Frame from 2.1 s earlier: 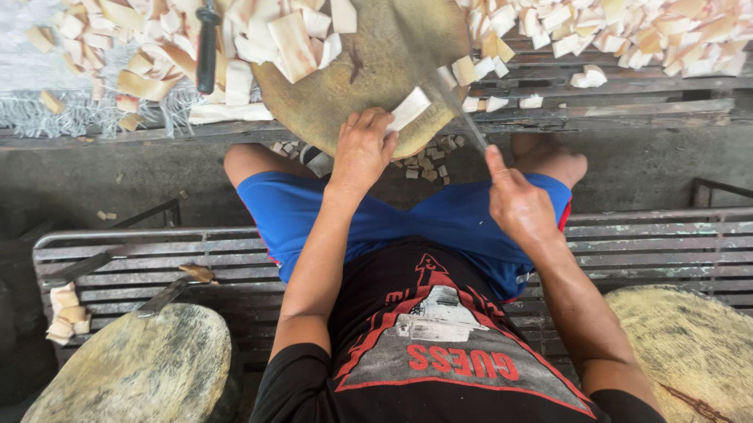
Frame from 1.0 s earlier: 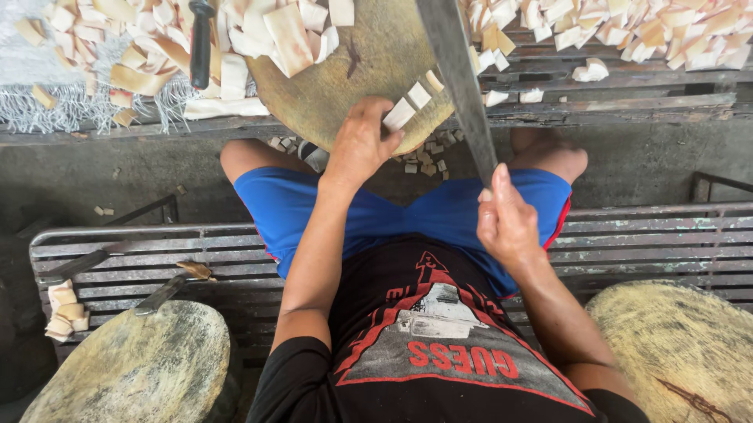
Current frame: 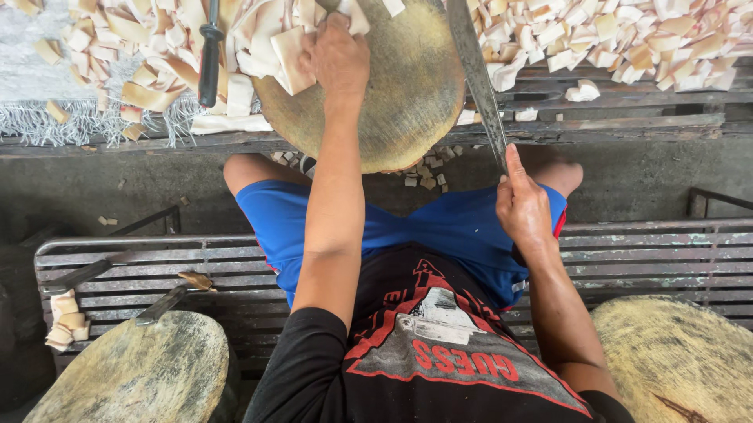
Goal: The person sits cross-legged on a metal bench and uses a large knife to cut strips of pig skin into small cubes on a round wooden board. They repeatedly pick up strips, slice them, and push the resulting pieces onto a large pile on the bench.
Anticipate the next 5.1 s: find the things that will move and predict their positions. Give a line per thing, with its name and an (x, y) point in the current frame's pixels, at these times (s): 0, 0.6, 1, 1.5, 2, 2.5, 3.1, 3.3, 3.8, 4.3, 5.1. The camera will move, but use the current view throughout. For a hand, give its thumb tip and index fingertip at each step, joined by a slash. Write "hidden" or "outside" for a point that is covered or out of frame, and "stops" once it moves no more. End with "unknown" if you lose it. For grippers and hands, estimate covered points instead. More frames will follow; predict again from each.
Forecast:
large knife: (480, 85) (478, 94) (532, 88) (497, 83) (456, 90) (411, 117) (388, 122) (423, 107) (385, 136) (497, 77) (565, 81)
pig skin strip: (351, 19) (416, 108) (411, 117) (408, 120) (383, 129) (380, 129) (369, 139) (370, 139) (364, 138) hidden hidden
wide pig skin strip: (292, 59) (292, 59) (292, 59) (292, 59) (292, 59) (292, 59) (292, 59) (292, 59) (292, 59) (305, 48) (428, 108)
left hand: (360, 38)/(348, 25) (438, 124)/(423, 98) (445, 128)/(417, 102) (433, 138)/(413, 105) (378, 151)/(375, 125) (372, 154)/(371, 130) (360, 155)/(363, 145) (360, 154)/(363, 148) (306, 119)/(301, 112) (320, 57)/(303, 54) (422, 131)/(420, 103)
right hand: (506, 182)/(514, 145) (498, 185)/(509, 149) (525, 186)/(549, 157) (505, 184)/(524, 154) (487, 196)/(493, 159) (465, 206)/(459, 169) (454, 211)/(445, 174) (469, 207)/(470, 172) (456, 224)/(449, 187) (512, 170)/(523, 134) (536, 178)/(571, 155)

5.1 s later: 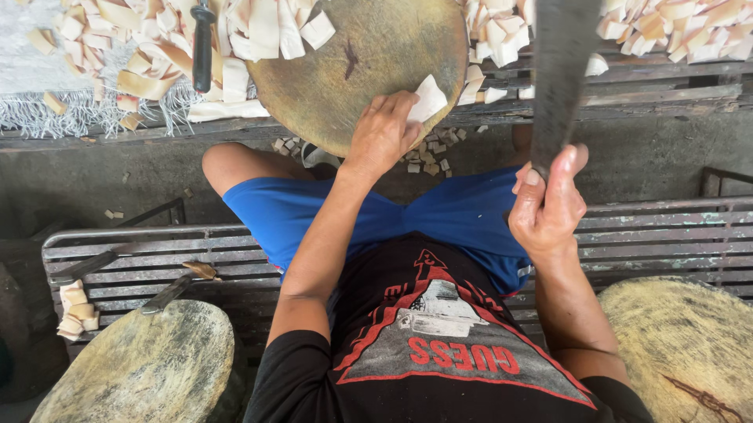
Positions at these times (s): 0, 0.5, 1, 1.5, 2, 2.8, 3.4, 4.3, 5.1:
large knife: (561, 73) (512, 73) (481, 78) (469, 74) (428, 86) (484, 58) (482, 66) (448, 82) (436, 84)
wide pig skin strip: (420, 102) (420, 99) (400, 116) (396, 118) (393, 118) hidden hidden hidden hidden
pig skin strip: hidden hidden hidden hidden hidden (271, 35) (286, 34) (409, 107) (402, 112)
left hand: (415, 126)/(412, 98) (417, 123)/(411, 94) (386, 142)/(379, 116) (388, 137)/(382, 121) (393, 133)/(382, 120) (299, 64)/(259, 35) (299, 39)/(281, 13) (376, 142)/(388, 103) (381, 144)/(379, 122)
right hand: (532, 175)/(567, 151) (517, 179)/(537, 147) (500, 184)/(514, 150) (489, 186)/(499, 155) (472, 194)/(473, 160) (500, 156)/(509, 117) (504, 165)/(513, 123) (495, 171)/(498, 134) (481, 181)/(478, 145)

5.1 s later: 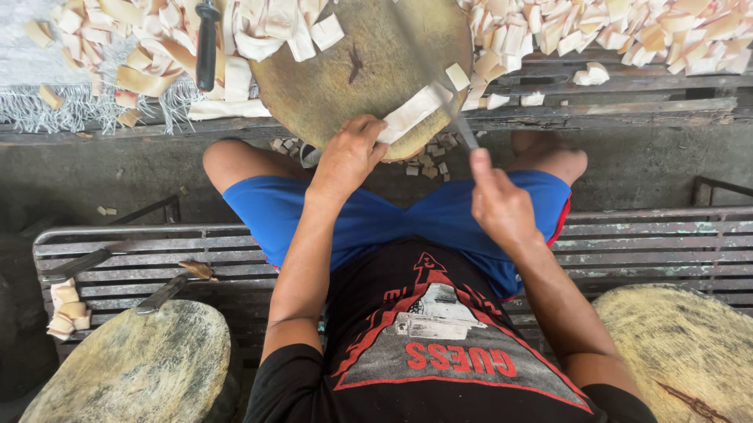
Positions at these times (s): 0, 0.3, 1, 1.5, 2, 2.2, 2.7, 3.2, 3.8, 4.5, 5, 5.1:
large knife: (440, 89) (469, 82) (426, 97) (406, 106) (400, 117) (419, 97) (482, 61) (483, 65) (470, 79) (409, 85) (409, 121) (429, 89)
pig skin strip: (406, 116) (406, 113) (398, 123) (389, 128) (387, 129) (395, 118) hidden hidden hidden hidden hidden hidden
long pig skin strip: hidden hidden hidden hidden hidden hidden hidden (261, 2) (416, 104) (383, 130) (342, 126) (381, 127)
left hand: (385, 148)/(383, 127) (404, 151)/(388, 119) (395, 140)/(391, 116) (390, 147)/(380, 124) (384, 154)/(370, 122) (363, 132)/(345, 107) (313, 39)/outside outside (390, 109)/(414, 73) (371, 139)/(365, 141) (344, 121)/(351, 123) (379, 121)/(378, 113)
right hand: (483, 186)/(481, 151) (501, 185)/(510, 151) (483, 190)/(480, 153) (469, 200)/(462, 164) (462, 200)/(455, 163) (467, 200)/(468, 164) (500, 163)/(511, 126) (506, 166)/(517, 127) (492, 177)/(503, 140) (457, 179)/(455, 141) (472, 203)/(463, 169) (479, 183)/(476, 148)

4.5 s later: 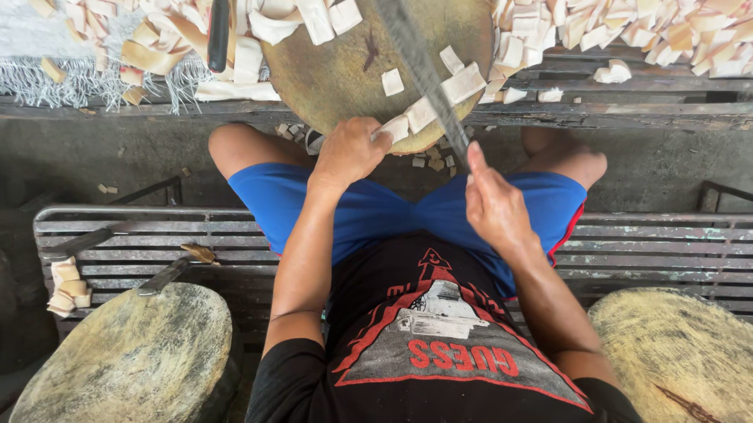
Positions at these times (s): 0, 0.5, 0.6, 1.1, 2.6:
large knife: (429, 82) (424, 119) (448, 87) (511, 81) (440, 94)
long pig skin strip: (398, 127) (356, 121) (397, 123) stops
left hand: (385, 136)/(378, 137) (359, 116)/(366, 117) (395, 118)/(394, 109) (391, 160)/(382, 127) (407, 143)/(394, 121)
right hand: (471, 182)/(474, 143) (484, 206)/(478, 171) (492, 186)/(492, 150) (512, 187)/(535, 160) (478, 204)/(482, 170)

